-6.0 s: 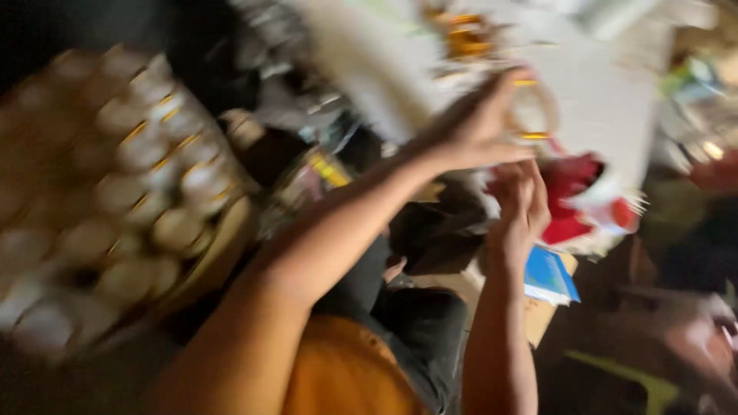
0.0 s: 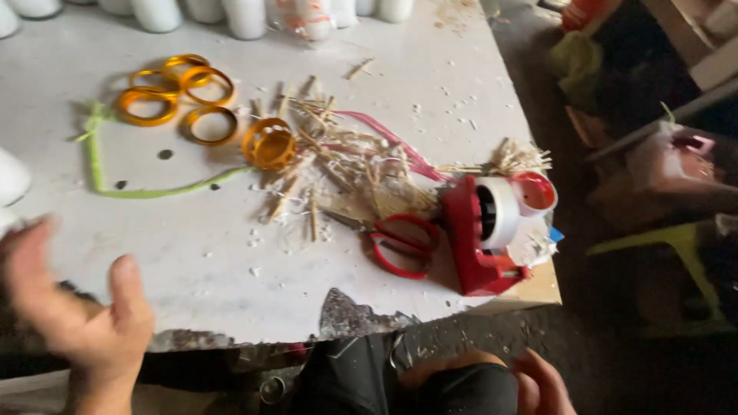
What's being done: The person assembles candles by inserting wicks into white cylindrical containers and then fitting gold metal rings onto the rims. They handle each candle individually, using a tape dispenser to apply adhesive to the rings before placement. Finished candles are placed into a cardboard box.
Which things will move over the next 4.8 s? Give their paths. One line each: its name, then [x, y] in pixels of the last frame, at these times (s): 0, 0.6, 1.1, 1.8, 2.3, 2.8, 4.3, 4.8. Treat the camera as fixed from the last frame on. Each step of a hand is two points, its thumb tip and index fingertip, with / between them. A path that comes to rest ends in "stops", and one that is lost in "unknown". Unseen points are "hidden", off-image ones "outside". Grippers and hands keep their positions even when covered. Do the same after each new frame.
white candle in glass jar: hidden hidden [292, 14] [305, 131] [299, 253] [320, 234] [321, 237] [306, 252]
red-handled scissors: [390, 240] [390, 240] [390, 240] [390, 240] [403, 240] [439, 297] [436, 251] [389, 266]
wooden wick-holder stick: hidden hidden hidden [308, 62] [313, 214] [326, 207] [329, 116] hidden
left hand: [123, 259]/[51, 243] [311, 6]/outside outside [296, 110]/[274, 98] [313, 255]/[290, 223] [341, 284]/[277, 203] [328, 284]/[286, 217] [250, 144]/[242, 135]
right hand: [518, 373]/[505, 352] [371, 272]/[377, 256] [370, 271]/[381, 254] [406, 241]/[399, 226] [415, 260]/[403, 225] [420, 324]/[413, 267] [422, 252]/[412, 214] [383, 270]/[388, 238]

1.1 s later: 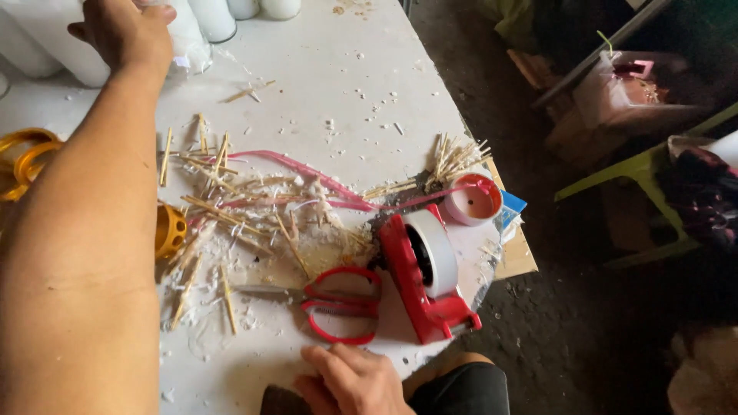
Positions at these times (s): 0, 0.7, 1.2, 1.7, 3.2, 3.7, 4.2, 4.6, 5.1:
white candle in glass jar: [148, 40] [135, 264] outside [215, 363] [216, 368] outside stops
gold metal ring: [58, 235] [58, 235] [58, 235] [58, 235] [58, 235] [58, 235] [74, 226] outside outside
red-handled scissors: [325, 302] [325, 302] [336, 310] outside [356, 362] [324, 352] [324, 367] outside outside
wooden wick-holder stick: hidden [107, 169] [179, 371] [209, 334] [160, 238] hidden hidden hidden hidden
left hand: [164, 10]/outside [107, 245]/[59, 245] outside/[141, 407] [263, 407]/[144, 346] outside/[164, 356] [93, 268]/[90, 247] [88, 230]/[101, 220] outside outside
right hand: [297, 376]/[306, 351] [333, 323]/[322, 308] [352, 337]/[330, 296] outside [344, 360]/[318, 319] [320, 353]/[316, 317] [315, 357]/[319, 327] outside outside

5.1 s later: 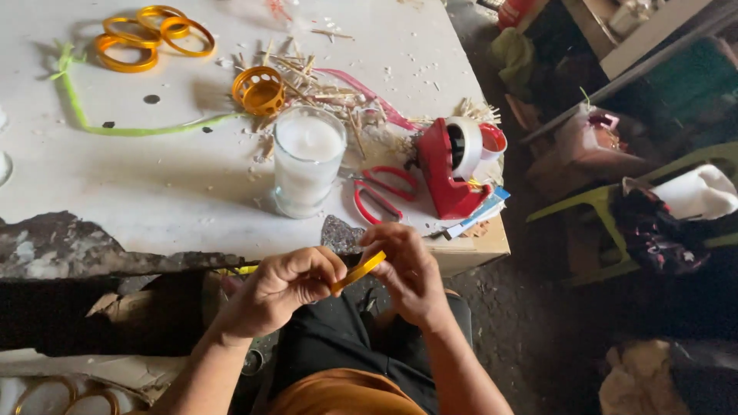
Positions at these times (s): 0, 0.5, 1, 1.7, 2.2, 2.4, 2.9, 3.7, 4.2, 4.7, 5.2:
white candle in glass jar: [307, 161] [309, 153] [275, 267] [270, 257] [278, 131] [285, 142] [291, 161] [305, 170] [306, 175] [303, 177] [317, 231]
gold metal ring: [359, 272] [359, 295] [377, 226] [346, 150] [352, 170] [409, 140] [395, 151] [371, 165] [378, 169] [373, 169] [414, 154]
left hand: [330, 288]/[334, 290] [333, 200]/[290, 144] [251, 259]/[281, 241] [244, 261]/[269, 245] [241, 109]/[270, 103] [242, 123]/[282, 120] [247, 142]/[288, 128] [257, 155]/[296, 139] [271, 154]/[306, 149] [265, 155]/[304, 154] [284, 215]/[329, 211]
right hand: [379, 267]/[370, 242] [379, 291]/[374, 263] [373, 259]/[403, 200] [333, 187]/[365, 133] [343, 201]/[402, 141] [386, 168]/[437, 129] [373, 174]/[419, 132] [367, 192]/[416, 136] [361, 199]/[417, 142] [358, 199]/[410, 145] [403, 180]/[440, 140]

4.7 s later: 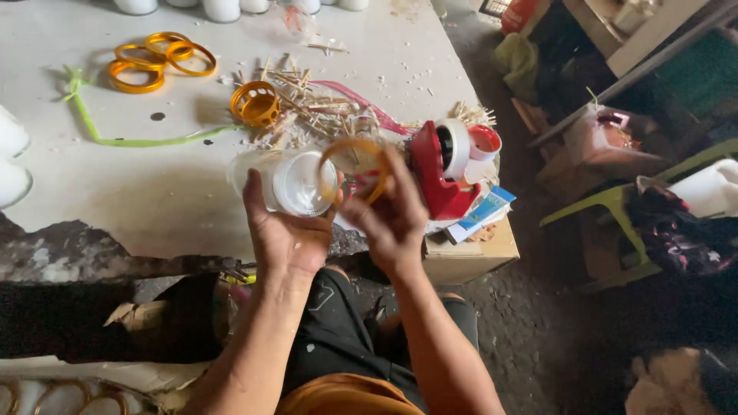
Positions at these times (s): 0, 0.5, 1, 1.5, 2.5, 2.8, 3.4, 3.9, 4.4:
white candle in glass jar: [288, 182] [302, 234] [284, 270] [264, 272] [274, 264] [264, 257] [268, 265] [264, 263] [254, 272]
gold metal ring: [353, 172] [395, 156] [359, 211] [324, 216] [345, 179] [343, 192] [288, 254] [329, 159] [247, 256]
left hand: [249, 162]/[292, 161] [270, 218]/[316, 214] [238, 276]/[300, 256] [216, 275]/[274, 254] [222, 259]/[280, 250] [223, 256]/[277, 251] [233, 255]/[281, 231] [224, 265]/[291, 261] [217, 273]/[283, 260]
right hand: [342, 202]/[388, 147] [387, 182]/[422, 142] [339, 226]/[351, 181] [309, 239]/[316, 197] [336, 205]/[368, 157] [338, 220]/[368, 166] [311, 267]/[316, 205] [327, 192]/[339, 148] [283, 269]/[281, 206]

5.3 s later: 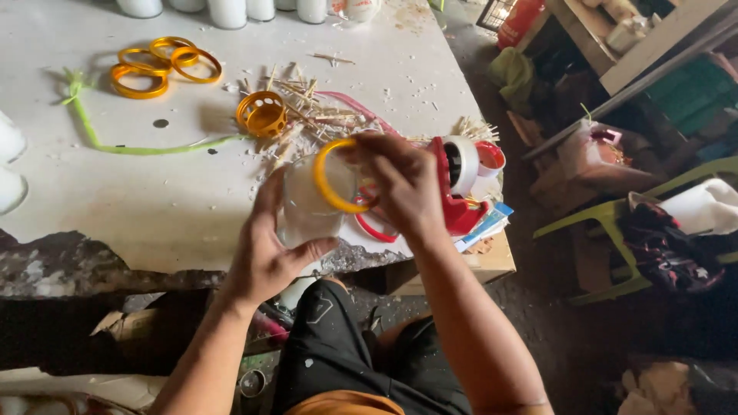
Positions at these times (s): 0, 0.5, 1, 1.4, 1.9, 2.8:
gold metal ring: [349, 175] [318, 180] [309, 182] [312, 178] [316, 173] [298, 173]
left hand: [337, 238]/[289, 161] [333, 225]/[295, 157] [303, 227]/[305, 155] [268, 202]/[278, 138] [312, 210]/[292, 140] [474, 232]/[480, 241]
right hand: [354, 147]/[348, 133] [326, 149]/[318, 141] [342, 174]/[333, 149] [356, 196]/[358, 165] [339, 196]/[348, 151] [484, 200]/[507, 172]

